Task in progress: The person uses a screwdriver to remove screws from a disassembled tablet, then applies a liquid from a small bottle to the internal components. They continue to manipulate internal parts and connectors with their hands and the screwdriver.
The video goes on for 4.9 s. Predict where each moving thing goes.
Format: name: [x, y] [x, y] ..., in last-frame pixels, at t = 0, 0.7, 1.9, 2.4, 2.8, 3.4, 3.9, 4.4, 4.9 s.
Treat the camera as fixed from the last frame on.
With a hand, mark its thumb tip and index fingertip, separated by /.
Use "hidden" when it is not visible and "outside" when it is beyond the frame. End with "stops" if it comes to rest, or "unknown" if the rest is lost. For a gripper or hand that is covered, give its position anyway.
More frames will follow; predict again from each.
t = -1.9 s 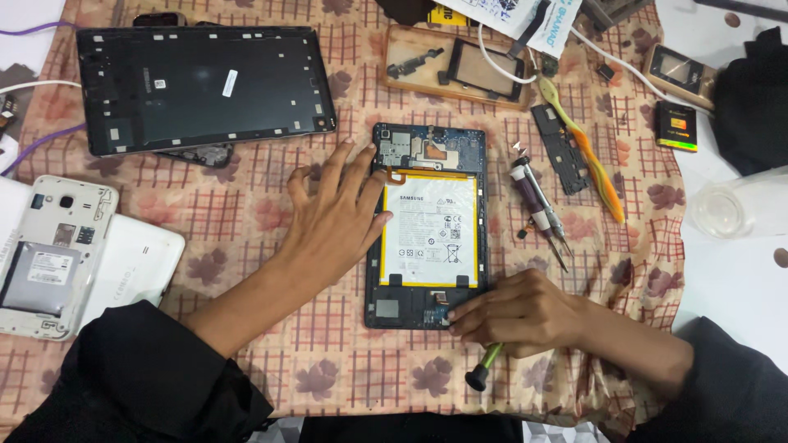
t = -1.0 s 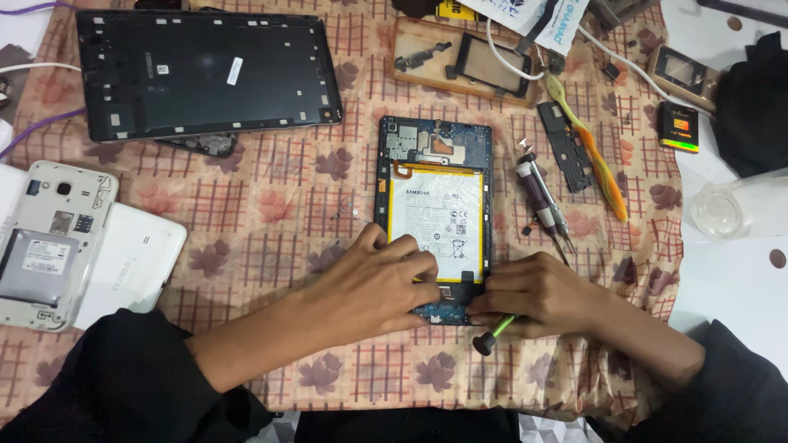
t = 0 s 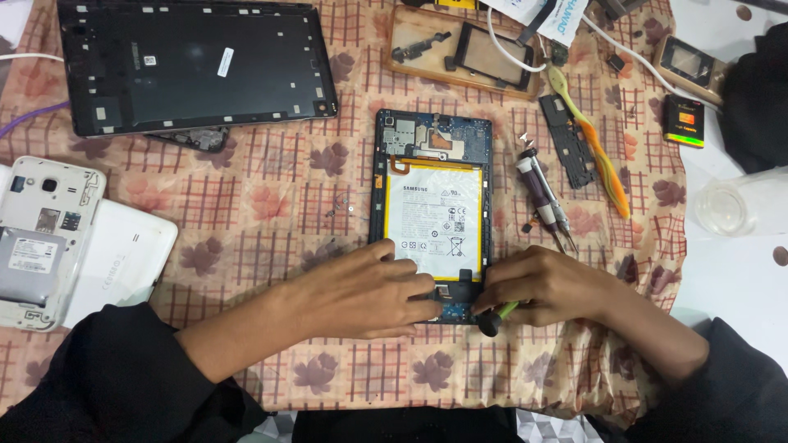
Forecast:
green and black screwdriver: [506, 309] [502, 319] [489, 334] [497, 327] [495, 325] [489, 329] [485, 328] [495, 349] [503, 351]
left hand: [410, 332]/[422, 305] [420, 320]/[413, 305] [409, 331]/[418, 304] [402, 331]/[423, 309] [403, 335]/[412, 312] [400, 333]/[414, 309] [404, 335]/[412, 309] [402, 336]/[411, 308] [405, 344]/[433, 303]
right hand: [492, 325]/[480, 309] [495, 323]/[482, 315] [473, 311]/[457, 305] [482, 316]/[461, 304] [486, 309]/[461, 300] [477, 311]/[456, 311] [491, 304]/[454, 307] [474, 325]/[454, 315] [484, 328]/[462, 316]

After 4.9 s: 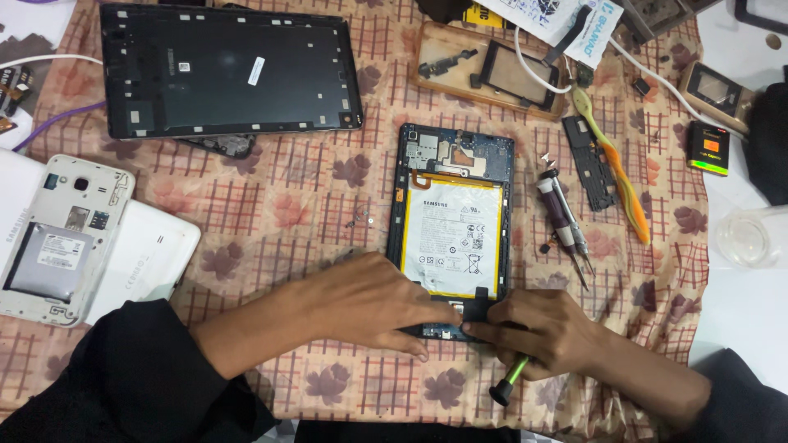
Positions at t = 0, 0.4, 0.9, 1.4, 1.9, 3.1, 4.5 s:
green and black screwdriver: [516, 369] [510, 371] [630, 177] [626, 167] [628, 157] [636, 169] [636, 169]
black plastic cover strip: [590, 162] [590, 162] [590, 162] [590, 162] [587, 163] [450, 322] [466, 373]
left hand: [417, 356]/[446, 316] [422, 352]/[442, 314] [427, 325]/[439, 318] [417, 311]/[443, 316] [420, 316]/[443, 318] [400, 337]/[397, 293] [455, 332]/[475, 287]
right hand: [495, 344]/[474, 332] [483, 339]/[470, 328] [615, 194]/[635, 159] [599, 182]/[614, 161] [591, 192]/[610, 171] [484, 392]/[473, 353] [481, 342]/[478, 344]

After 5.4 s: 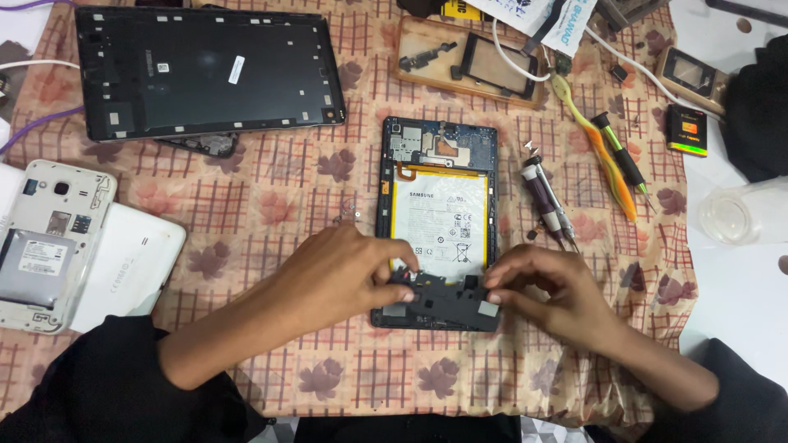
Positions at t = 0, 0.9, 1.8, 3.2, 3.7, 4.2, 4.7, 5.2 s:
left hand: [398, 296]/[405, 277] [391, 313]/[393, 286] [372, 322]/[396, 281] [393, 284]/[404, 249] [393, 334]/[400, 268] [394, 331]/[409, 290] [396, 327]/[414, 289] [413, 289]/[411, 262]
right hand: [499, 297]/[492, 281] [482, 319]/[474, 306] [478, 333]/[471, 306] [501, 316]/[481, 273] [486, 351]/[468, 285] [486, 335]/[474, 309] [570, 201]/[567, 183] [551, 222]/[559, 182]

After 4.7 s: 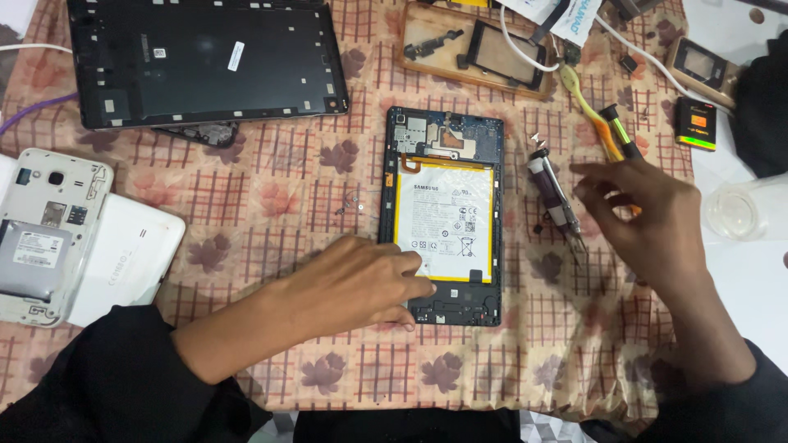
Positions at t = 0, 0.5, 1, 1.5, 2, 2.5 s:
green and black screwdriver: [623, 138] [623, 138] [623, 138] [647, 142] [725, 147] [703, 164]
purple screwdriver and metal tweezers: [554, 197] [556, 189] [611, 177] [617, 186] stops
left hand: [400, 321]/[419, 284] [419, 284]/[417, 257] [373, 222]/[379, 216] [292, 179]/[304, 160] [296, 200]/[319, 201] [303, 202]/[325, 203]
right hand: [579, 196]/[576, 178] [558, 217]/[567, 177] [613, 175]/[634, 146] [645, 167]/[664, 130] [680, 162]/outside [653, 170]/[769, 131]

